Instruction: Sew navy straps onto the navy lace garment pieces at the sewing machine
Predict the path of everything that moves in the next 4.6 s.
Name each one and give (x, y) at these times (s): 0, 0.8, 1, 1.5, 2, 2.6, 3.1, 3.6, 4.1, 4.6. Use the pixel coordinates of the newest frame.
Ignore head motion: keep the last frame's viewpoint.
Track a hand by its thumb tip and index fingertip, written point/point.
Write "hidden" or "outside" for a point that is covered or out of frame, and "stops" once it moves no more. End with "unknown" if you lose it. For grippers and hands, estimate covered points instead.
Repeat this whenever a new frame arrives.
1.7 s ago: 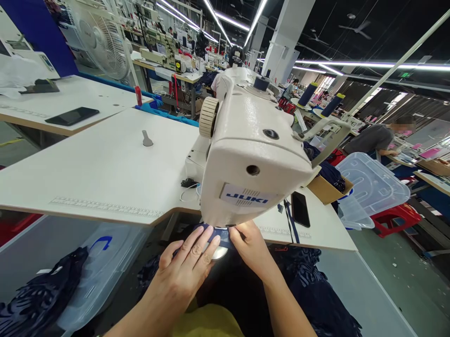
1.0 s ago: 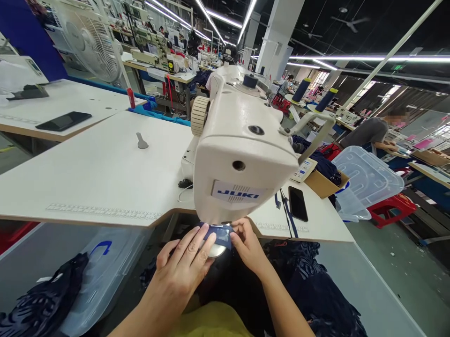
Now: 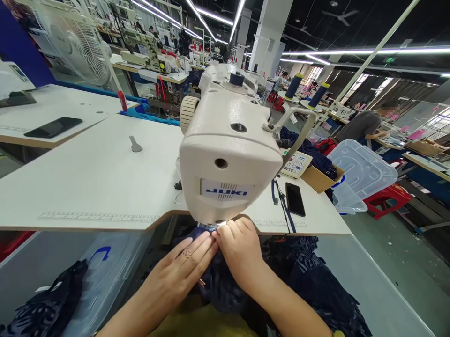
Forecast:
navy lace garment piece: (219, 276) (217, 268) (219, 267) hidden hidden (214, 259) (225, 256) (222, 251) stops
navy strap with slider: (274, 192) (274, 192) (274, 192) (274, 192) (269, 173) (261, 202) (251, 215) (243, 216) (236, 218) (227, 220)
left hand: (199, 267)/(220, 251) (191, 257)/(212, 236) (191, 257)/(213, 237) unknown
right hand: (216, 231)/(219, 243) (228, 221)/(226, 223) (228, 220)/(225, 222) (255, 204)/(252, 206) (257, 193)/(260, 189) (260, 230)/(259, 233) (237, 214)/(238, 216) (228, 222)/(231, 224) (225, 221)/(226, 220) (225, 221)/(226, 222)

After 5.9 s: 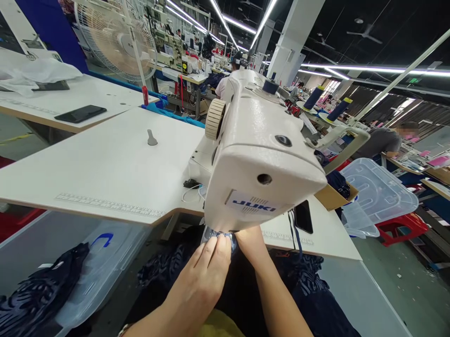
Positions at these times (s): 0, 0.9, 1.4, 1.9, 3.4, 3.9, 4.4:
navy lace garment piece: (229, 249) (228, 233) (227, 243) (230, 249) (220, 250) (188, 263) (210, 296)
navy strap with slider: hidden hidden hidden hidden hidden (269, 217) (291, 217)
left hand: (220, 256)/(231, 240) (222, 249)/(218, 243) (225, 267)/(227, 246) (225, 259)/(230, 241) (132, 308)/(122, 308) (95, 259)/(94, 260) unknown

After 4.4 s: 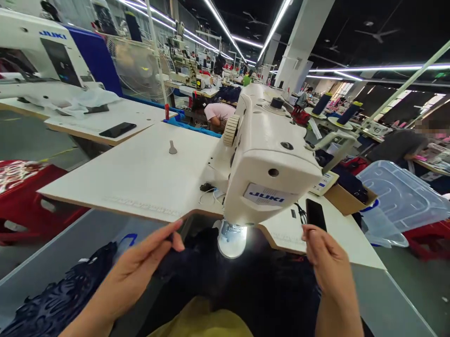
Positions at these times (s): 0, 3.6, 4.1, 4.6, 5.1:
navy lace garment piece: (229, 286) (233, 296) (227, 280) (230, 286) (240, 290)
navy strap with slider: (302, 216) (236, 278) (247, 263) (254, 255) (254, 242)
right hand: (311, 233)/(304, 227) (240, 277)/(238, 279) unknown

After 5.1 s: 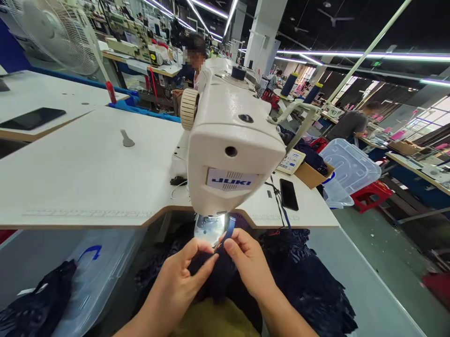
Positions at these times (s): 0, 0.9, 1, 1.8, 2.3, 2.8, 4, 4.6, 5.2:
navy lace garment piece: (219, 279) (214, 282) (212, 276) (209, 241) (220, 246) (217, 235) (213, 273) (218, 278) (210, 254)
navy strap with slider: (230, 229) (235, 238) (227, 234) (218, 221) (220, 222) hidden (239, 243) (242, 260) (219, 223)
left hand: (215, 257)/(212, 256) (214, 262)/(214, 260) (212, 256)/(209, 253) (199, 251)/(216, 239) (204, 248)/(218, 236) (209, 247)/(218, 232) (207, 253)/(217, 246) (207, 259)/(220, 245) (198, 247)/(212, 234)
right hand: (223, 242)/(219, 244) (221, 252)/(219, 253) (218, 248)/(214, 248) (215, 226)/(217, 220) (224, 214)/(221, 216) unknown

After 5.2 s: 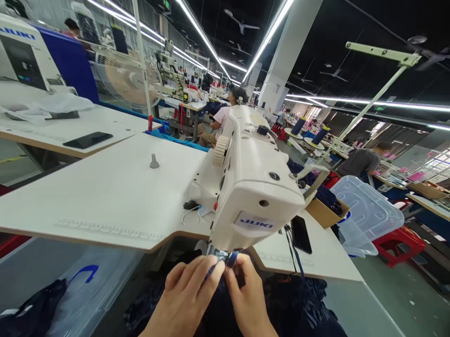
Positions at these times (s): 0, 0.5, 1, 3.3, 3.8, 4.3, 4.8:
navy lace garment piece: (221, 295) (224, 274) (228, 272) hidden (238, 306) (234, 302) outside
left hand: (211, 284)/(225, 271) (213, 286)/(232, 275) (222, 283)/(232, 265) unknown
right hand: (229, 269)/(226, 269) (235, 253)/(233, 252) (234, 242)/(228, 242) unknown

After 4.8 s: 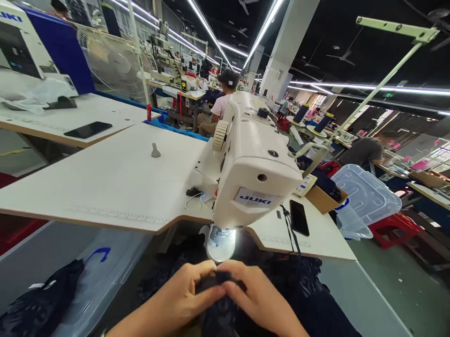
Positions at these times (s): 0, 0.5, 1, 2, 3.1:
navy lace garment piece: (221, 301) (230, 264) (233, 260) (232, 260) (229, 267)
left hand: (221, 286)/(219, 285) (218, 261)/(236, 251) (215, 254)/(228, 241) (216, 253)/(226, 240) (218, 264)/(235, 248)
right hand: (226, 285)/(214, 281) (240, 245)/(235, 233) (239, 229)/(237, 229) (236, 231)/(232, 235) (237, 235)/(237, 234)

